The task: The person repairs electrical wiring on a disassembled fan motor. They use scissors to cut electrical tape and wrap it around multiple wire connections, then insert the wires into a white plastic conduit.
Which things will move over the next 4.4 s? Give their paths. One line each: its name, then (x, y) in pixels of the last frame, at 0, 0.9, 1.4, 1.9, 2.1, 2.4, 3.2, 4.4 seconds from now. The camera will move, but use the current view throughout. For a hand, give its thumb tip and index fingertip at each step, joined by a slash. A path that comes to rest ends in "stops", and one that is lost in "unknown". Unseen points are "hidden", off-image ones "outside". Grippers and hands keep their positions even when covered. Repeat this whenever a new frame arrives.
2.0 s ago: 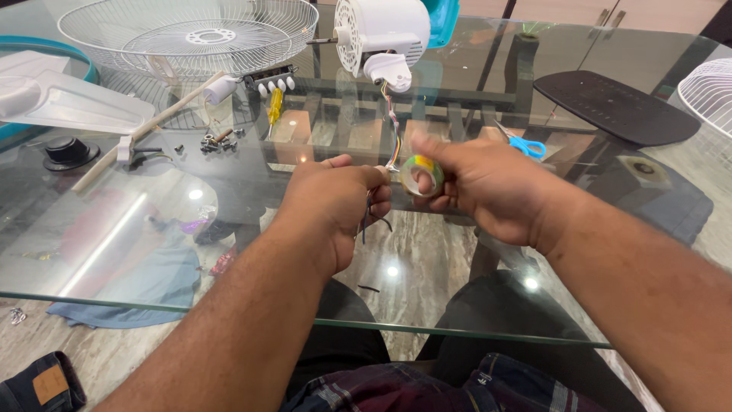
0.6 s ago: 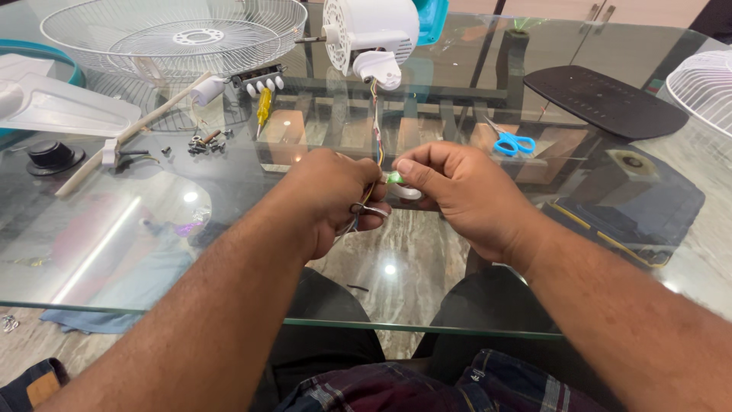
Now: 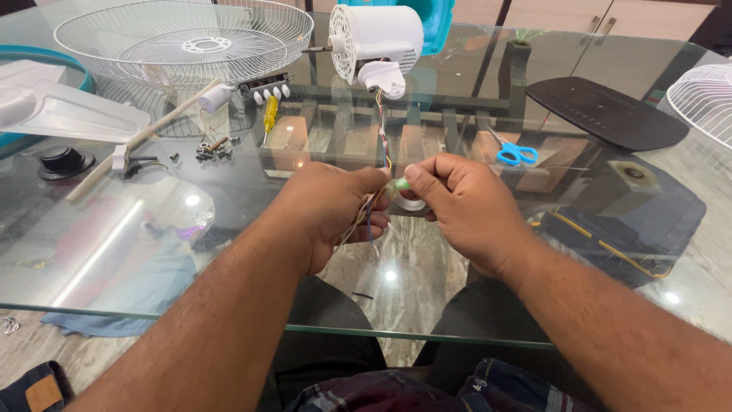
green and yellow tape roll: (409, 195) (457, 191) (437, 196) stops
blue-handled scissors: (509, 149) (509, 149) (506, 161) (464, 178) (458, 184) (453, 200) (404, 202) (525, 187)
bundle of colored motor wires: (388, 164) (400, 160) (404, 158) (398, 158) stops
left hand: (384, 180)/(384, 198) (401, 172)/(402, 186) (401, 171)/(398, 182) (397, 170)/(395, 181) (396, 170)/(395, 181) (395, 169)/(393, 180) (390, 169)/(391, 181) (387, 171)/(387, 181)
right hand: (412, 171)/(402, 187) (427, 193)/(447, 183) (508, 173)/(514, 170) (496, 167)/(471, 180) (490, 175)/(454, 191) (464, 190)/(442, 206) (408, 196)/(379, 208) (539, 198)/(517, 184)

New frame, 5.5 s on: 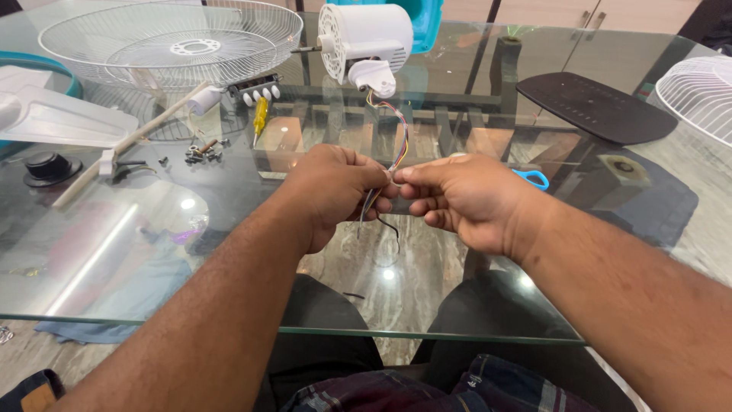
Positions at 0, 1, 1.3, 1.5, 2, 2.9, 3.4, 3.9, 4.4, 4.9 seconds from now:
bundle of colored motor wires: (398, 162) (410, 163) (404, 168) (403, 167) (398, 163) (405, 163) (399, 157) (407, 164) (404, 162) (420, 169)
left hand: (386, 176)/(391, 183) (390, 179)/(377, 161) (391, 182)/(380, 164) (389, 180)/(378, 162) (389, 173)/(381, 148) (398, 177)/(391, 163) (414, 172)/(415, 187) (388, 151)/(399, 174) (404, 165)/(404, 179) (395, 195)/(406, 187)
right hand: (409, 173)/(400, 183) (410, 169)/(399, 177) (410, 174)/(395, 175) (413, 172)/(396, 178) (405, 167)/(391, 169) (409, 199)/(398, 180) (408, 195)/(411, 196) (423, 191)/(425, 162) (412, 200)/(411, 187) (484, 169)/(482, 146)

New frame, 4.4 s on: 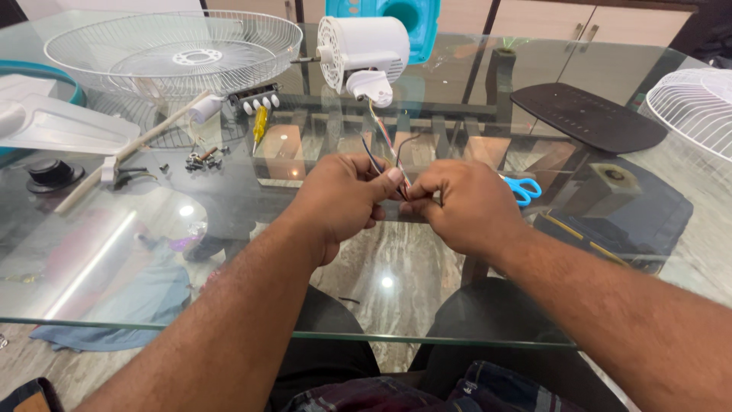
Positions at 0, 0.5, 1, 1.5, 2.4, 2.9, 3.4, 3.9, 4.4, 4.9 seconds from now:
green and yellow tape roll: (454, 175) (454, 175) (454, 175) (454, 175) (318, 138) (146, 175) (147, 191) stops
blue-handled scissors: (518, 189) (518, 189) (516, 180) (513, 180) (521, 175) (561, 168) (566, 175) (570, 181) stops
bundle of colored motor wires: (400, 171) (416, 178) (411, 176) (406, 180) (407, 166) (407, 166) (407, 166) (407, 166) (416, 175) (413, 174)
white plastic conduit tube: (130, 147) (130, 147) (130, 147) (130, 147) (130, 147) (130, 147) (130, 147) (130, 147) (174, 139) (153, 82)
left hand: (401, 173)/(401, 187) (392, 203)/(403, 195) (408, 156)/(373, 160) (408, 156)/(367, 146) (333, 146)/(313, 120) (164, 185)/(141, 164) (240, 159)/(228, 142) (286, 162)/(282, 151) (162, 150)/(157, 147) (139, 102)/(138, 96)
right hand: (409, 208)/(408, 195) (479, 176)/(477, 154) (488, 200)/(500, 171) (487, 196)/(500, 173) (504, 184)/(520, 169) (544, 177)/(569, 157) (488, 181)/(503, 156) (394, 181)/(401, 153) (398, 155)/(413, 150) (401, 151)/(417, 151)

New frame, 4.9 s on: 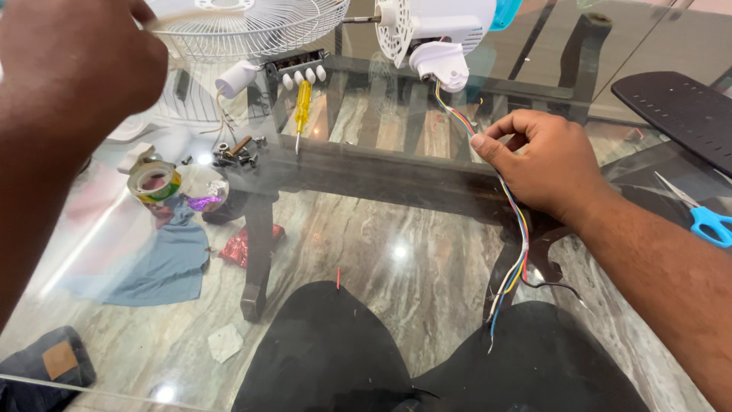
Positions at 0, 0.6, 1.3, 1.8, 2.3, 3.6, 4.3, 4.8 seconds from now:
bundle of colored motor wires: (503, 187) (514, 187) (535, 162) (554, 159) (626, 206) (618, 218) (609, 222) (601, 210)
white plastic conduit tube: (154, 23) (339, 108) (302, 184) (341, 206) stops
left hand: (138, 48)/(137, 38) (306, 124)/(319, 110) (360, 177)/(369, 156) (447, 219)/(444, 134) (514, 204)/(504, 203) (529, 204)/(491, 220) (521, 190)/(533, 189) (466, 164)/(467, 149)
right hand: (476, 141)/(493, 141) (495, 170)/(494, 140) (516, 230)/(508, 223) (534, 187)/(528, 174) (535, 208)/(528, 194) (532, 211)/(529, 202) (526, 210)/(536, 210) (526, 212)/(524, 203)

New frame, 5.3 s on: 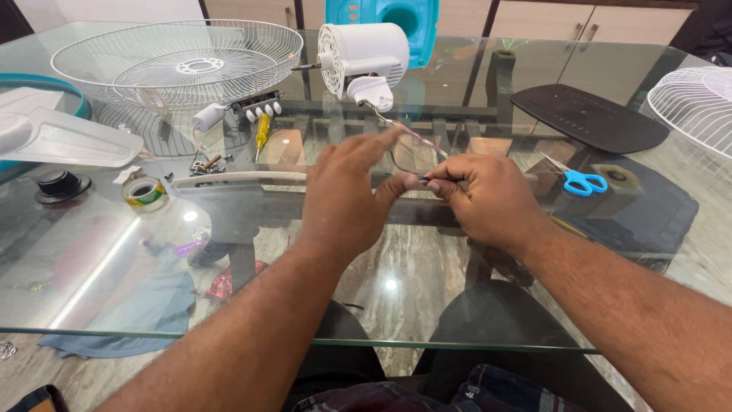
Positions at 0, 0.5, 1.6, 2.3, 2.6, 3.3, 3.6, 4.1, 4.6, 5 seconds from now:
white plastic conduit tube: (279, 175) (279, 175) (283, 188) (280, 176) (280, 179) (290, 167) (283, 178) (296, 193) (289, 185) (296, 185)
left hand: (408, 171)/(393, 131) (390, 190)/(402, 169) (374, 184)/(385, 177) (382, 179)/(386, 183) (383, 181)/(387, 185) (384, 196)/(400, 194) (391, 193)/(398, 194) (385, 191)/(396, 190) (383, 194)/(397, 194) (387, 194)/(403, 195)
right hand: (430, 185)/(430, 178) (421, 197)/(422, 185) (429, 197)/(426, 186) (436, 186)/(437, 183) (436, 187)/(441, 186) (423, 200)/(441, 185) (443, 200)/(445, 160) (453, 226)/(434, 187) (441, 211)/(438, 188) (436, 195)/(445, 177)

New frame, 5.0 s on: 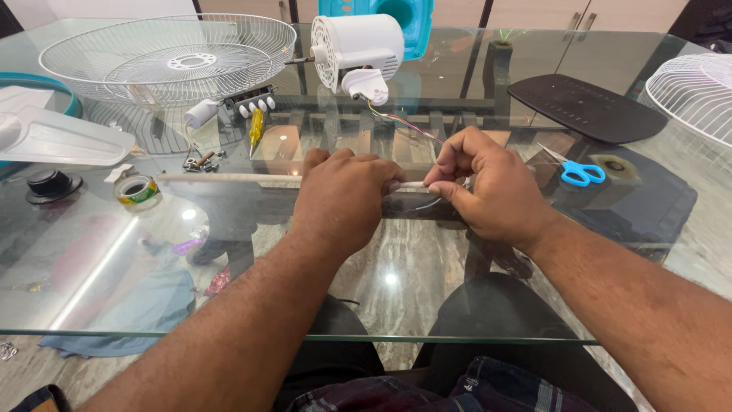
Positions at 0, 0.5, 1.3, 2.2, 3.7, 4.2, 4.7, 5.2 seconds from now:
white plastic conduit tube: (289, 179) (296, 174) (303, 181) (303, 181) (302, 175) (302, 174) (302, 181) (302, 193)
left hand: (383, 186)/(399, 188) (380, 187)/(393, 187) (406, 183)/(396, 182) (406, 182)/(395, 181) (405, 186)/(396, 185) (405, 184)/(395, 184) (405, 184)/(397, 184) (402, 175)/(395, 185)
right hand: (433, 187)/(441, 168) (430, 187)/(431, 174) (435, 178)/(438, 177) (427, 193)/(433, 158) (433, 191)/(426, 181) (432, 193)/(434, 176) (428, 193)/(429, 171) (409, 212)/(409, 192)

